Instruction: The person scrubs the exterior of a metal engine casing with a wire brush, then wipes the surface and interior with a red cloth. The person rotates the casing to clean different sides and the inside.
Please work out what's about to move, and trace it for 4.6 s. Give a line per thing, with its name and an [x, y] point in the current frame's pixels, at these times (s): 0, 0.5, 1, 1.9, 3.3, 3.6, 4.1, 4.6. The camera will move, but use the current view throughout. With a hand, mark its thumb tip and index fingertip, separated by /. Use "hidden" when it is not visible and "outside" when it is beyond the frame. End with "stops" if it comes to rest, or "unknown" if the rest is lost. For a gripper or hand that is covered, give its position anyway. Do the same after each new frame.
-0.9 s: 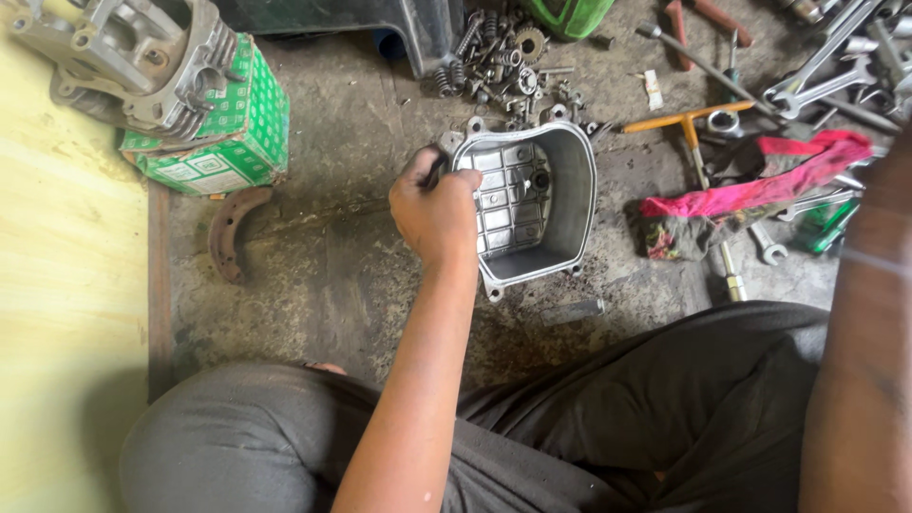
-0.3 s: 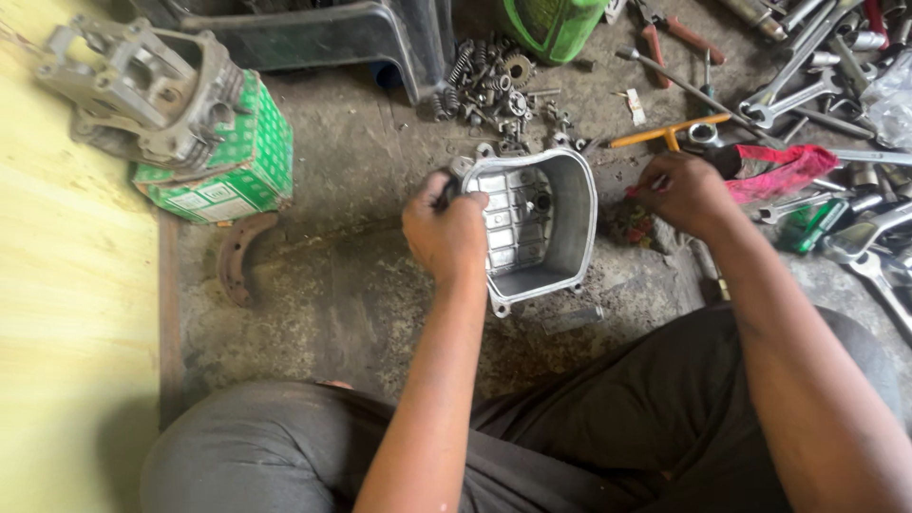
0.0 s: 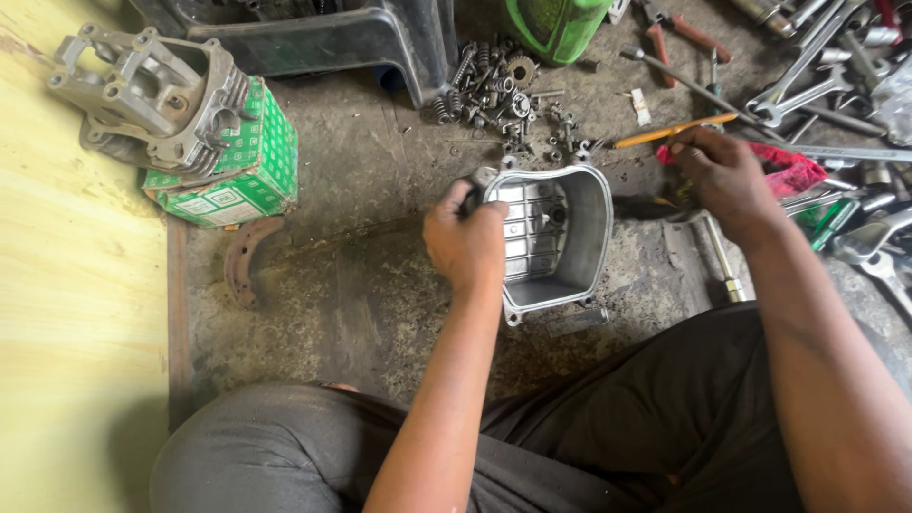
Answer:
metal engine casing: [543, 238] [562, 252] [564, 255] [564, 256] [570, 257] [566, 258] [553, 258] [536, 278]
red and dark cloth: [755, 171] [733, 183] [736, 186] [734, 185] [734, 188] [728, 191] [737, 208] [712, 239]
left hand: [500, 209]/[496, 208] [514, 219]/[516, 205] [507, 227]/[505, 206] [509, 226]/[488, 196] [521, 232]/[497, 201] [520, 227]/[509, 215] [484, 244]/[477, 241] [472, 265]/[463, 265]
right hand: [673, 156]/[666, 154] [627, 199]/[626, 185] [612, 195]/[619, 185] [614, 200]/[616, 189] [619, 210]/[625, 203] [624, 227]/[630, 221] [615, 273]/[622, 273] [610, 294]/[615, 288]

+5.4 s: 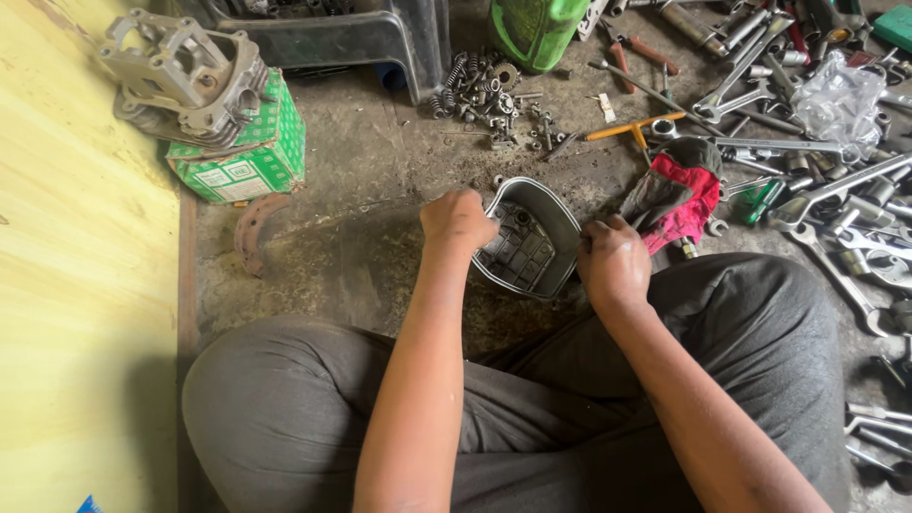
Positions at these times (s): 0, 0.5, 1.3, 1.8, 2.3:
left hand: [493, 225]/[472, 220] [499, 218]/[470, 204] [499, 225]/[467, 223] [496, 232]/[470, 234] [494, 227]/[480, 238]
right hand: [584, 243]/[585, 235] [582, 228]/[583, 224] stops

